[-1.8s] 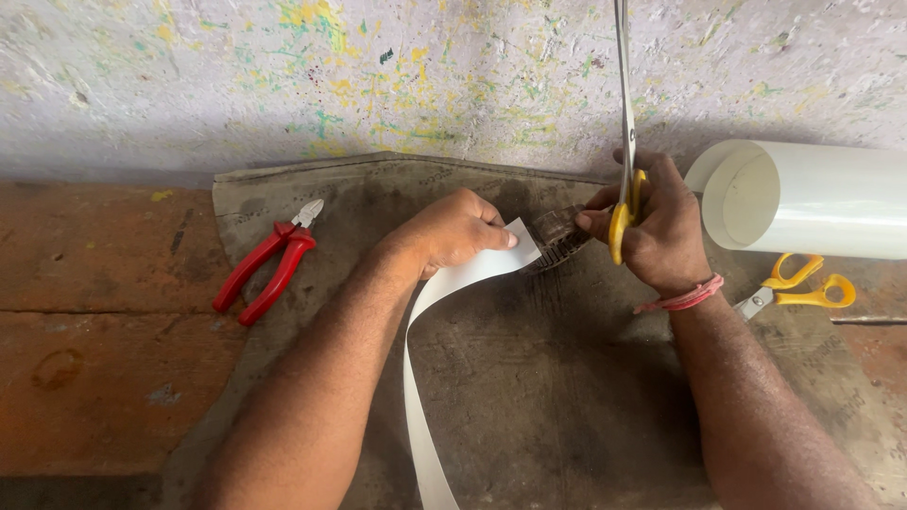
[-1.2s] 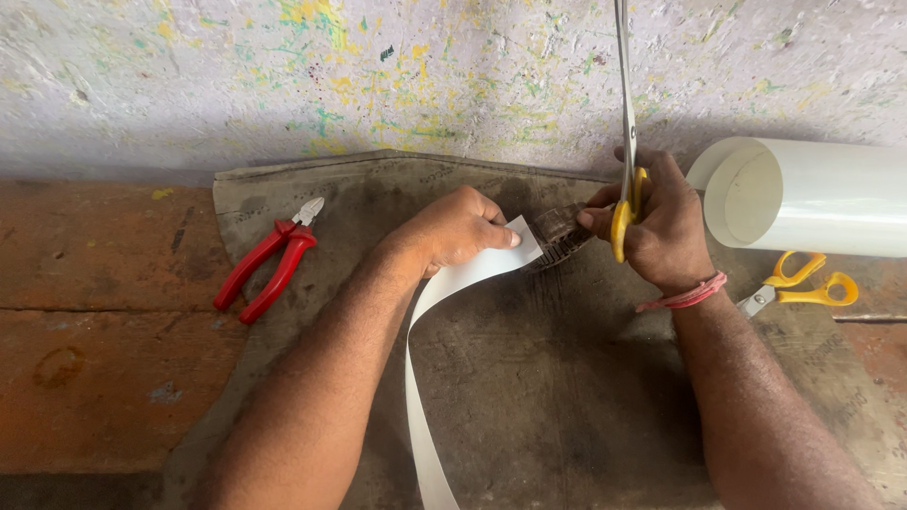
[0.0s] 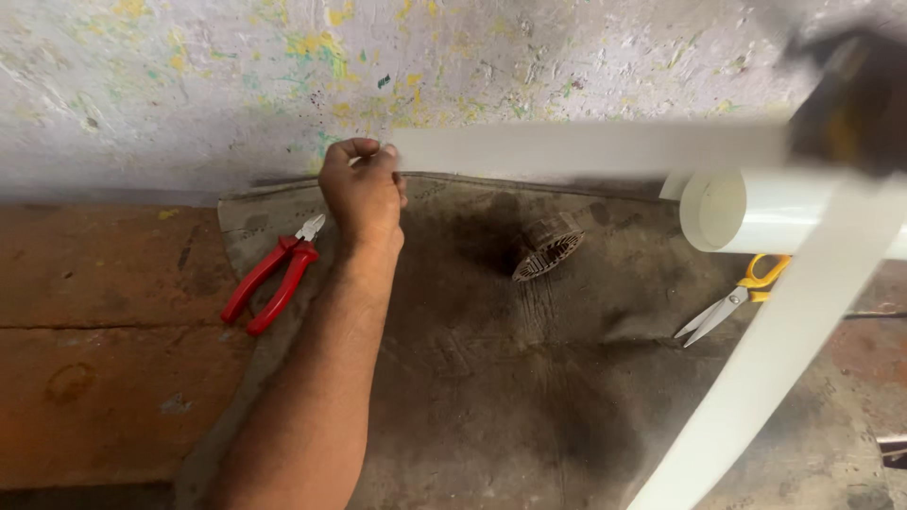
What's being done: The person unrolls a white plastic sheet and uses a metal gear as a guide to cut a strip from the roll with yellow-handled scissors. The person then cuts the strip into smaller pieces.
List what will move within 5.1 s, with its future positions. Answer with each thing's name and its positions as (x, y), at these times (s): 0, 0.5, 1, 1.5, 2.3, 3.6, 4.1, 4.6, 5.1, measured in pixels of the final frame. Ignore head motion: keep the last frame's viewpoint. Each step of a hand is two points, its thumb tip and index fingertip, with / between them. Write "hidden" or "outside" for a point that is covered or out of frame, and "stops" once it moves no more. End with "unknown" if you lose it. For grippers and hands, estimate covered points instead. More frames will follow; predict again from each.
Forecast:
large yellow-handled scissors: (839, 92) (599, 91) (538, 149) (621, 28) (593, 175) (529, 252) stops
white plastic strip: (709, 147) (641, 146) (581, 190) (542, 98) (518, 193) (473, 114) stops
left hand: (390, 152)/(377, 151) (512, 214)/(477, 113) (515, 229)/(513, 181) (471, 182)/(477, 194) (527, 211)/(538, 194) (484, 156)/(469, 78) stops
right hand: (751, 187)/(795, 99) (665, 129)/(633, 95) (613, 163)/(559, 118) (648, 73)/outside (543, 247)/(567, 173) (516, 340)/(512, 257) (513, 344)/(506, 260) (513, 344)/(505, 268) (507, 342)/(507, 273)

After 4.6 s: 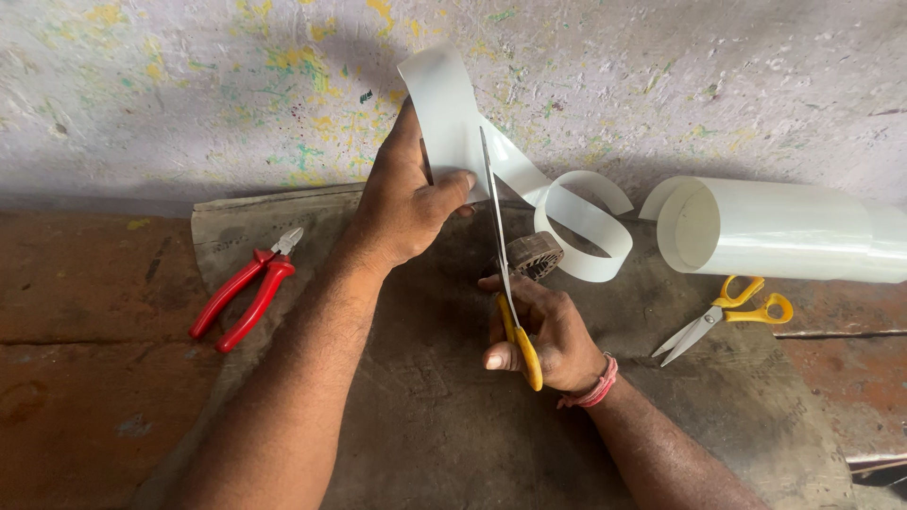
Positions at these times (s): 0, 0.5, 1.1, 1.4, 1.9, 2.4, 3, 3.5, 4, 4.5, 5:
large yellow-handled scissors: (505, 272) (503, 270) (512, 264) (504, 271) (504, 270) (520, 265) (517, 287) (520, 286) (546, 282) (526, 284) (527, 291)
white plastic strip: (452, 130) (449, 129) (469, 143) (447, 136) (446, 135) (486, 151) (469, 161) (477, 164) (521, 187) (484, 170) (487, 165)
left hand: (465, 175)/(453, 91) (465, 176)/(451, 90) (488, 198)/(482, 120) (463, 167)/(449, 93) (466, 169)/(449, 84) (500, 203)/(489, 114) (485, 181)/(475, 107) (492, 188)/(481, 107) (535, 224)/(527, 140) (494, 188)/(479, 100) (497, 187)/(484, 103)
right hand: (489, 364)/(482, 284) (482, 361)/(484, 289) (492, 355)/(493, 273) (487, 365)/(486, 287) (485, 364)/(485, 293) (492, 355)/(493, 280) (499, 375)/(497, 304) (497, 375)/(500, 313) (515, 362)/(514, 295) (505, 372)/(502, 303) (502, 373)/(495, 310)

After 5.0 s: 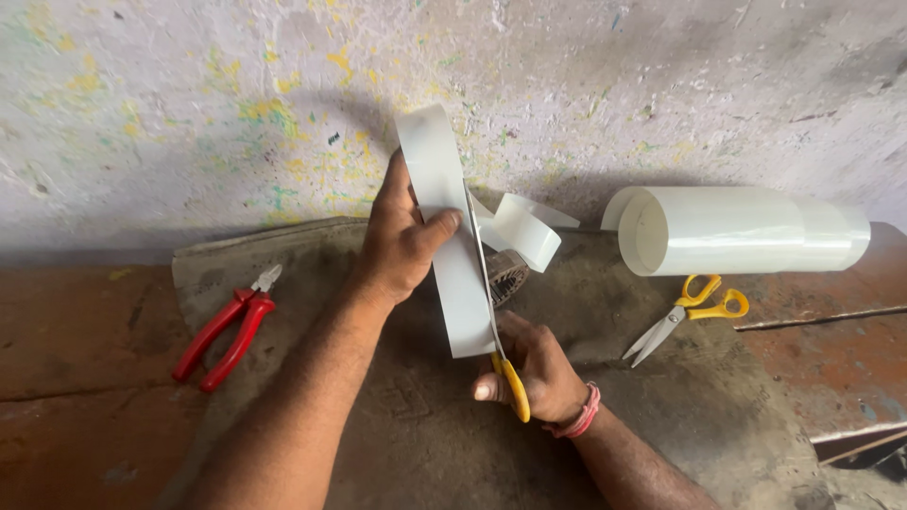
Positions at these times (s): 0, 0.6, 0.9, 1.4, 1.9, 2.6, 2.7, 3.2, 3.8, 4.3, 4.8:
large yellow-handled scissors: (492, 312) (489, 309) (489, 308) (506, 298) (506, 295) (484, 313) (487, 309) (503, 301) (497, 299) (492, 301) (501, 299)
white plastic strip: (442, 198) (444, 197) (444, 197) (477, 220) (476, 219) (436, 241) (446, 243) (466, 218) (462, 250) (456, 257) (469, 265)
left hand: (453, 217)/(434, 142) (453, 218)/(434, 141) (453, 219)/(434, 141) (485, 240)/(472, 161) (486, 243)/(474, 165) (442, 212)/(423, 133) (454, 220)/(436, 141) (479, 234)/(470, 167) (471, 225)/(461, 164) (460, 230)/(447, 152) (477, 237)/(468, 166)

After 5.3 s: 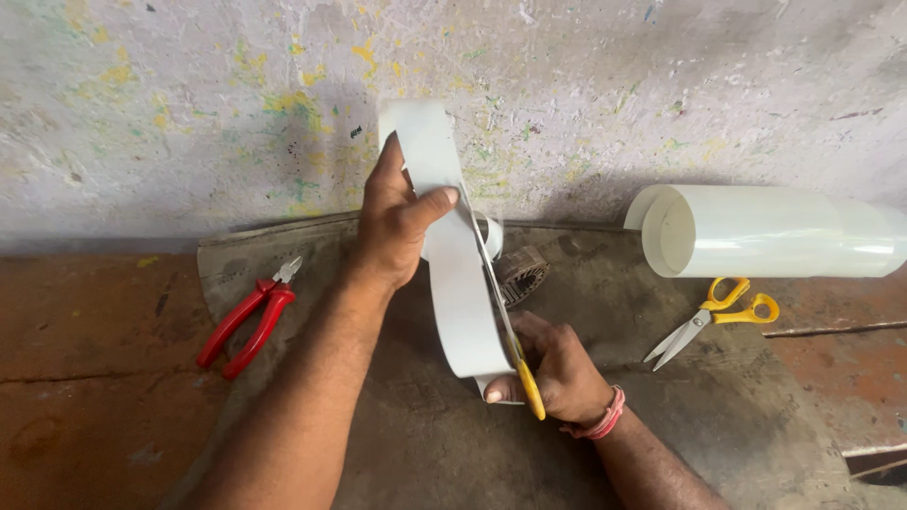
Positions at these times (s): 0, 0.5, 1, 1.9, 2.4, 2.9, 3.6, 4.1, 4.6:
large yellow-handled scissors: (500, 303) (519, 299) (516, 294) (505, 303) (506, 300) (533, 292) (519, 256) (511, 297) (510, 302)
white plastic strip: (451, 248) (485, 257) (480, 257) (468, 255) (465, 259) (503, 290) (506, 291) (478, 280) (473, 282)
left hand: (457, 196)/(441, 124) (491, 225)/(480, 156) (491, 225)/(481, 153) (470, 206)/(452, 131) (470, 205)/(453, 130) (515, 243)/(502, 160) (498, 224)/(490, 161) (466, 198)/(449, 131) (471, 204)/(452, 131)
right hand: (491, 395)/(485, 331) (497, 390)/(489, 319) (493, 384)/(492, 323) (499, 391)/(486, 320) (492, 389)/(487, 326) (505, 371)/(501, 311) (510, 382)/(501, 326) (508, 384)/(492, 322) (504, 395)/(489, 324)

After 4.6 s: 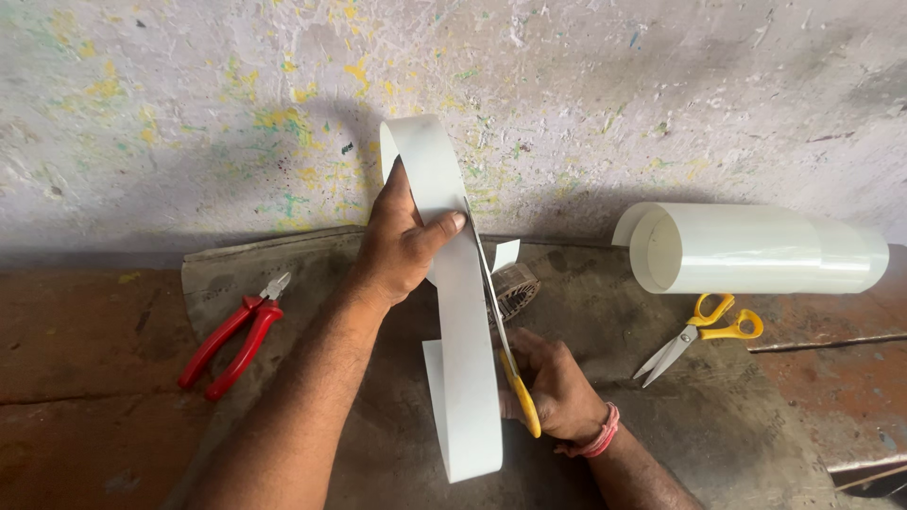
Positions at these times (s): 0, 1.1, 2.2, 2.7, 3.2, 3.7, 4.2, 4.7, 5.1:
large yellow-handled scissors: (497, 317) (511, 306) (510, 308) (517, 307) (504, 313) (503, 310) (526, 306) (504, 314) (504, 315)
white plastic strip: (461, 297) (484, 306) (482, 315) (491, 327) (480, 325) (476, 330) (502, 337) (481, 331) (476, 331)
left hand: (458, 220)/(439, 147) (487, 243)/(468, 163) (484, 239)/(468, 161) (496, 251)/(489, 174) (465, 222)/(445, 146) (473, 232)/(457, 153) (505, 262)/(490, 184) (469, 221)/(452, 151) (465, 224)/(446, 144)
right hand: (491, 412)/(477, 339) (507, 389)/(494, 331) (539, 400)/(489, 332) (502, 381)/(492, 325) (494, 389)/(485, 338) (533, 403)/(487, 335) (502, 373)/(497, 322) (499, 392)/(485, 341) (496, 395)/(483, 337)

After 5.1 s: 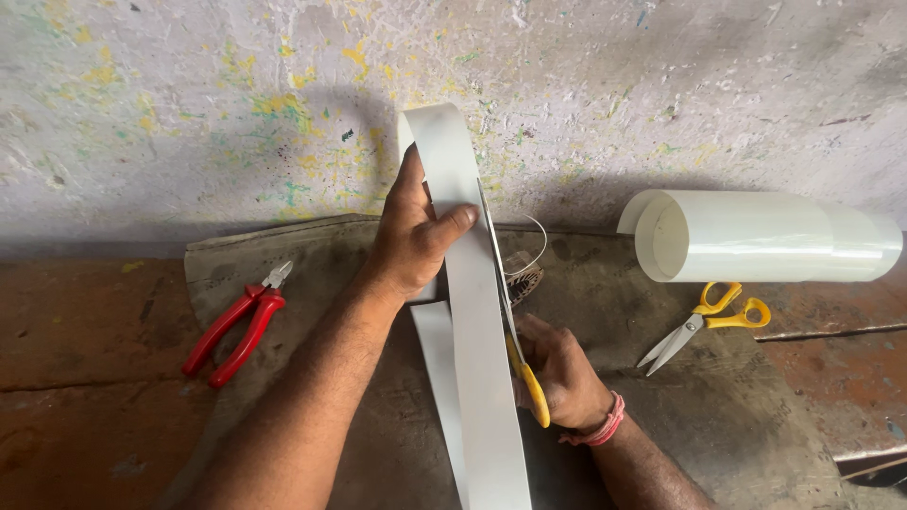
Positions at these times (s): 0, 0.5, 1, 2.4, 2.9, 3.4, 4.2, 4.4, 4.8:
large yellow-handled scissors: (507, 307) (518, 299) (528, 294) (517, 298) (515, 261) (507, 308) (517, 301) (503, 306) (506, 309)
white plastic strip: (479, 323) (488, 325) (501, 325) (488, 325) (508, 332) (480, 323) (488, 331) (475, 322) (481, 318)
left hand: (469, 215)/(449, 133) (495, 235)/(480, 156) (511, 247)/(495, 164) (493, 234)/(475, 152) (498, 238)/(488, 168) (466, 212)/(446, 142) (495, 245)/(484, 162) (462, 208)/(442, 128) (462, 205)/(431, 124)
right hand: (500, 388)/(486, 329) (500, 383)/(491, 318) (517, 371)/(505, 316) (518, 377)/(500, 323) (504, 378)/(498, 315) (495, 385)/(486, 337) (501, 385)/(494, 318) (496, 393)/(487, 333) (498, 388)/(484, 331)

